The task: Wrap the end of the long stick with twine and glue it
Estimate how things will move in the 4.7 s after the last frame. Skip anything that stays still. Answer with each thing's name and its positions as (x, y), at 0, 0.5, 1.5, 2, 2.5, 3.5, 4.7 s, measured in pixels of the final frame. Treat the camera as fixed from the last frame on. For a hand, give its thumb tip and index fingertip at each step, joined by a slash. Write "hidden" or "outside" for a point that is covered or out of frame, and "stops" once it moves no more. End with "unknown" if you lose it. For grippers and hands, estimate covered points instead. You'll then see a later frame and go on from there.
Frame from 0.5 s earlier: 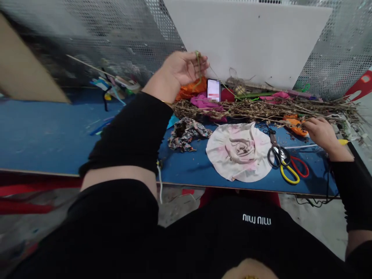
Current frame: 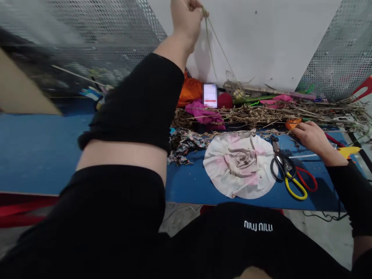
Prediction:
long dried stick: (218, 133) (212, 134) (202, 161) (187, 152) (197, 134) (230, 112) (215, 123)
left hand: (201, 16)/(200, 10) (210, 87)/(215, 78) (206, 162)/(207, 158) (156, 159)/(162, 157) (137, 127)/(155, 108) (226, 179)/(225, 179) (249, 148)/(247, 158)
right hand: (296, 133)/(292, 133) (292, 134)/(285, 133) (291, 143)/(292, 127) (305, 148)/(301, 146) (307, 173)/(306, 173) (306, 194)/(303, 192) (275, 179)/(273, 179)

